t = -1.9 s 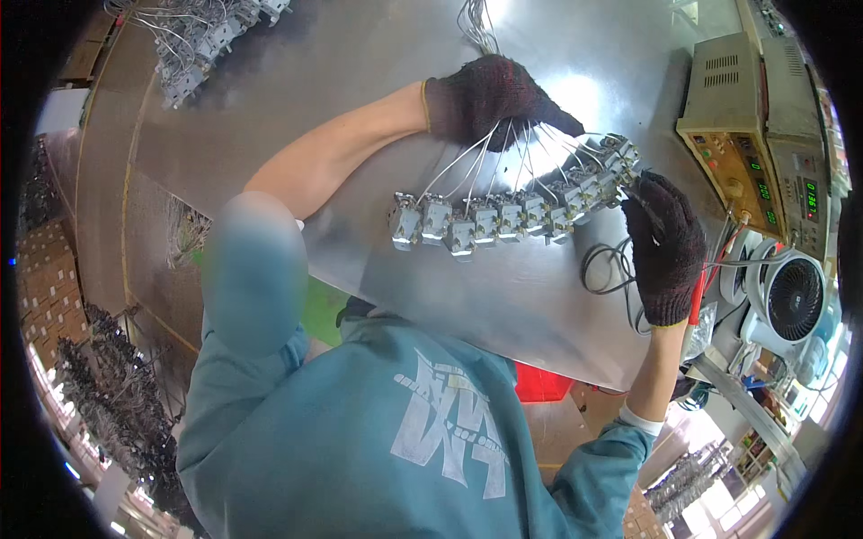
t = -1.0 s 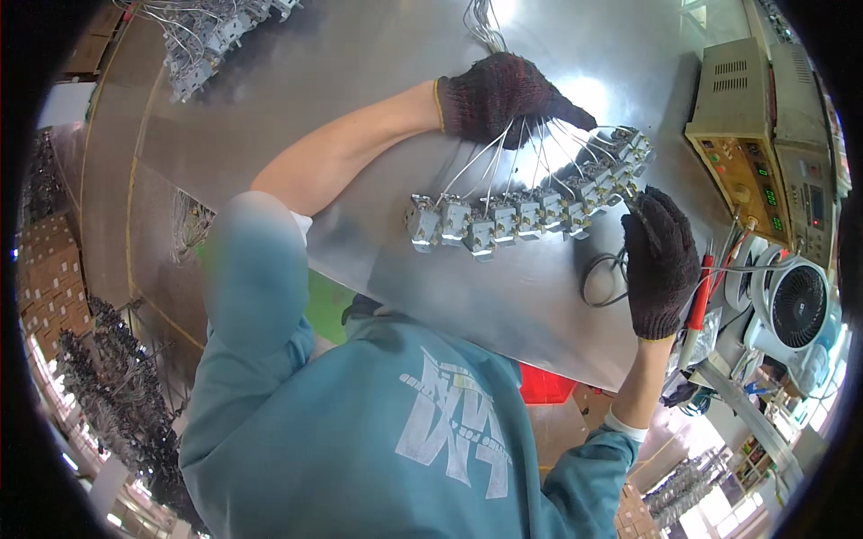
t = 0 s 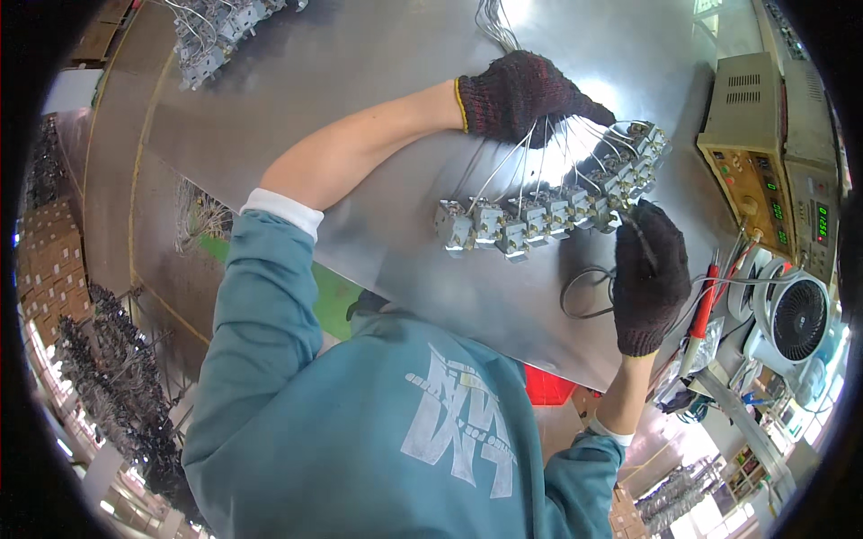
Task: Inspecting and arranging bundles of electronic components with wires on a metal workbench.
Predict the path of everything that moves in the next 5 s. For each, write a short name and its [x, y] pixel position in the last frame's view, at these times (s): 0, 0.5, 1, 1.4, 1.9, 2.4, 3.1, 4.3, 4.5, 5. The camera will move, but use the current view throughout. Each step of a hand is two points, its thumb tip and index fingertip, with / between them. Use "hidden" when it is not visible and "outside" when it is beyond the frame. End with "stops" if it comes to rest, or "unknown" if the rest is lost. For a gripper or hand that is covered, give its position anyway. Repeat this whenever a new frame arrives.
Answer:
bundle of wired metal components: [573, 206] [574, 204] [578, 201] [587, 193] [593, 184] [594, 181] [599, 175] [607, 160] stops
test probe with gray cable: [636, 232] [643, 234] [630, 238] [628, 225] [633, 224] [608, 224] [592, 228] [585, 235] [580, 231] [583, 265]
left hand: [543, 125]/[613, 124] [545, 123]/[610, 117] [550, 124]/[614, 114] [549, 120]/[610, 104] [550, 119]/[601, 91] [551, 118]/[600, 89] [556, 114]/[600, 80] [552, 104]/[596, 66] [552, 101]/[597, 65] [559, 102]/[589, 63]
right hand: [632, 232]/[646, 208] [632, 242]/[647, 216] [624, 242]/[633, 217] [619, 228]/[630, 202] [624, 227]/[632, 203] [603, 234]/[610, 211] [594, 243]/[597, 221] [590, 254]/[596, 232] [587, 256]/[588, 232] [587, 269]/[591, 243]

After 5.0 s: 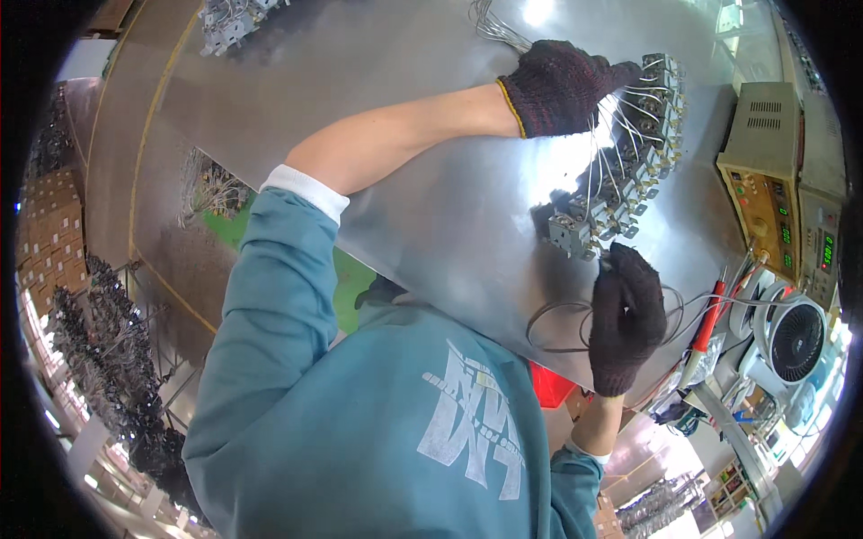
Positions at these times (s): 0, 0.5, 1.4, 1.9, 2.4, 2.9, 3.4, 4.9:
bundle of wired metal components: [636, 170] [637, 169] [645, 179] [614, 215] [559, 252] [590, 277] [658, 95] [716, 2]
test probe with gray cable: [610, 269] [603, 269] [654, 275] [666, 263] [680, 249] stops
left hand: [594, 107]/[627, 72] [590, 106]/[637, 75] [585, 112]/[642, 84] [576, 124]/[635, 120] [578, 108]/[604, 82] [595, 141]/[653, 125] [550, 43]/[590, 3] [601, 109]/[634, 111]
right hand: [612, 274]/[619, 249] [604, 276]/[612, 251] [651, 288]/[662, 267] [658, 221]/[691, 185] [560, 185]/[597, 147] [577, 179]/[599, 128] [699, 35]/[715, 0] outside

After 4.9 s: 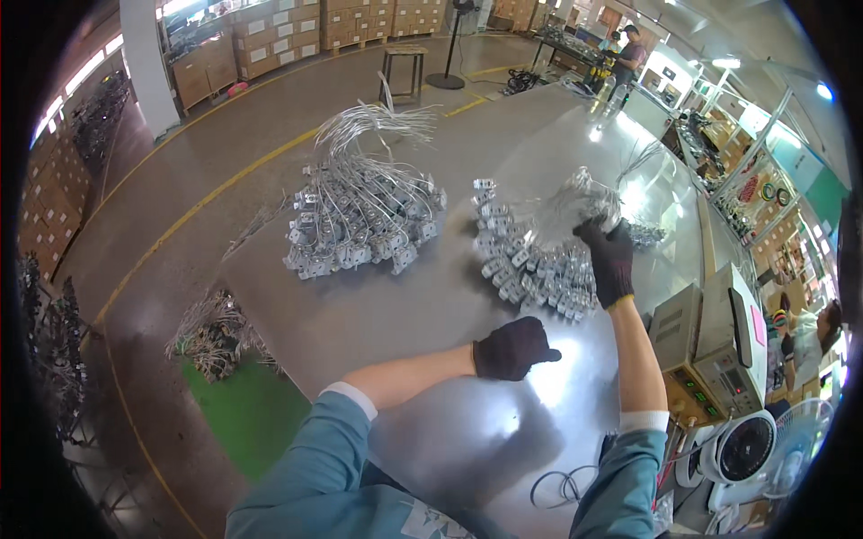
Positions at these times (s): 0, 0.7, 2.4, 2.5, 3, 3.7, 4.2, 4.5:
bundle of wired metal components: [546, 269] [523, 379] [519, 362] [516, 359] [513, 382] [525, 333] [556, 346] [567, 369]
bundle of wired metal components: [519, 259] [524, 381] [493, 326] [520, 344] stops
left hand: [527, 356]/[550, 353] [532, 307]/[534, 275] [478, 227]/[475, 211] [485, 246]/[482, 238] [541, 364]/[543, 367] [481, 347]/[475, 348] [503, 312]/[513, 296] [513, 317]/[524, 297]
right hand: [586, 226]/[584, 222] [542, 370]/[546, 358] [480, 355]/[486, 341] [473, 360]/[478, 347] [470, 374]/[470, 355] [464, 340]/[462, 333] [514, 409]/[521, 390] [542, 430]/[579, 395]

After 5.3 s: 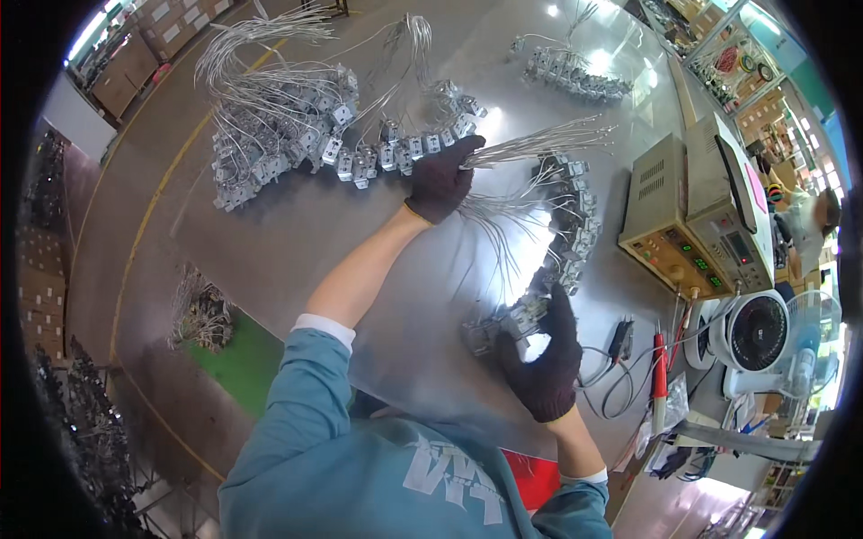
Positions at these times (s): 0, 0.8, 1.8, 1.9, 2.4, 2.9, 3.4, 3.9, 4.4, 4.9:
bundle of wired metal components: [553, 269] [528, 275] [521, 263] [521, 256] [520, 260] [486, 301] [500, 297] [472, 295] [453, 304] [462, 325]
left hand: [466, 165]/[480, 140] [452, 167]/[461, 139] [432, 166]/[441, 144] [430, 164]/[438, 144] [439, 167]/[448, 146] [450, 173]/[465, 157] [456, 168]/[468, 157] [434, 175]/[430, 132] [424, 253]/[449, 225] [471, 267]/[502, 247]
right hand: [508, 335]/[555, 284] [492, 329]/[526, 293] [565, 246]/[579, 229] [552, 213]/[577, 193] [538, 201]/[550, 186] [550, 236]/[557, 237] [570, 219]/[579, 216] [530, 210]/[526, 204] [523, 211]/[520, 204] [539, 242]/[536, 232]

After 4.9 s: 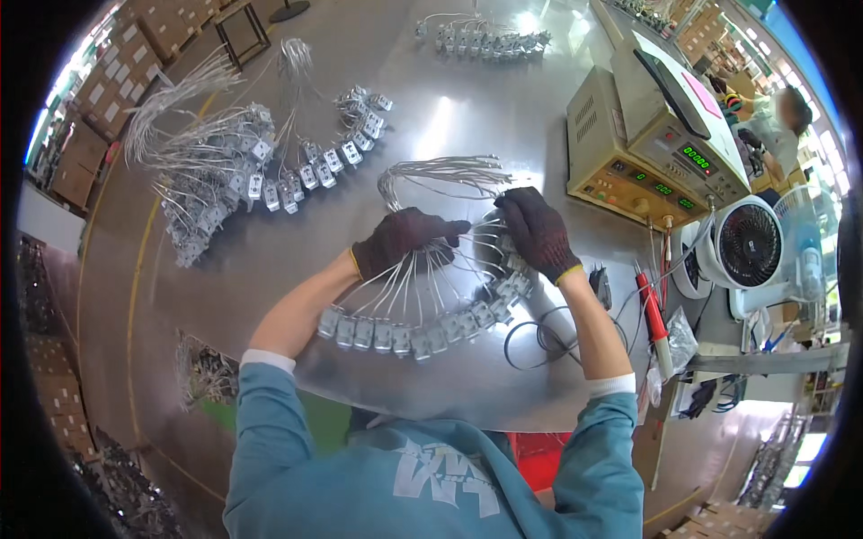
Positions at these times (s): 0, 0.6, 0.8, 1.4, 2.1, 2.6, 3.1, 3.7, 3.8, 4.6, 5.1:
test probe with gray cable: [600, 287] [619, 285] [612, 280] [592, 235] [570, 228] [571, 250] [585, 245] [574, 248] [572, 248] [571, 258] [557, 271]
bundle of wired metal components: [452, 317] [463, 338] [465, 341] [468, 343] [470, 341] stops
left hand: [445, 255]/[470, 226] [459, 267]/[491, 242] [458, 267]/[491, 240] [462, 263]/[499, 238] [462, 255]/[498, 234] [462, 256]/[496, 234] [465, 250]/[498, 232] stops
right hand: [507, 210]/[501, 201] [627, 291]/[638, 275] [614, 283]/[627, 270] [590, 240]/[590, 223] [586, 241]/[582, 218] [585, 256]/[579, 235] [592, 253]/[587, 233] [592, 257]/[576, 236] [591, 256]/[576, 235] [597, 278]/[584, 258] [574, 280]/[566, 258]

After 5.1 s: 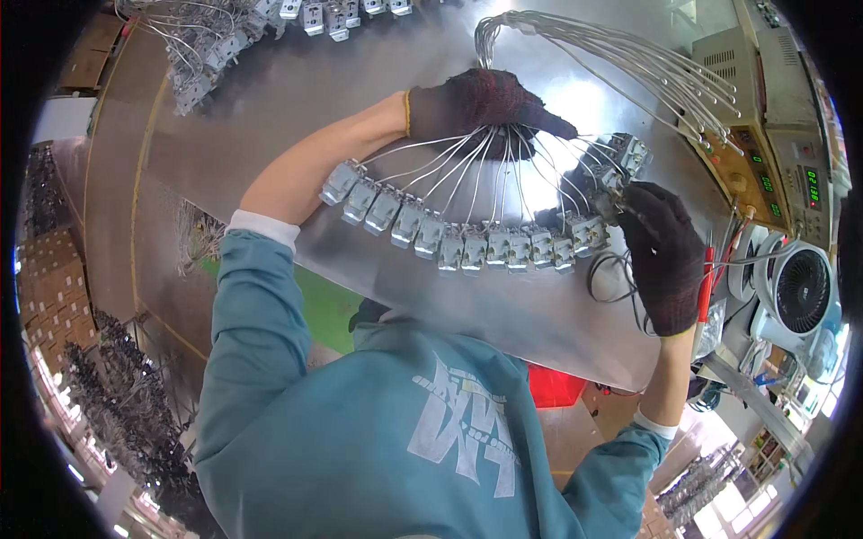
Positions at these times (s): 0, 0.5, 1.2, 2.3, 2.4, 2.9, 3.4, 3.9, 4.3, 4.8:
test probe with gray cable: [630, 208] [629, 202] [628, 216] [627, 223] [626, 221] [628, 239] [637, 238] [619, 222] [621, 204] [617, 211]
bundle of wired metal components: [506, 243] [511, 241] [519, 238] [545, 233] [548, 232] [559, 231] [567, 224] [569, 219] [573, 213] [584, 209]
left hand: [522, 136]/[569, 127] [525, 132]/[577, 126] [528, 134]/[577, 124] [539, 127]/[591, 108] [537, 126]/[591, 106] [552, 128]/[596, 102] [553, 125]/[592, 91] [554, 123]/[599, 91] [553, 123]/[589, 85] [554, 117]/[585, 78]
right hand: [632, 219]/[633, 193] [633, 216]/[633, 192] [632, 237]/[632, 213] [629, 244]/[634, 218] [628, 243]/[632, 217] [627, 256]/[634, 229] [627, 241]/[631, 216] [621, 236]/[623, 211] stops

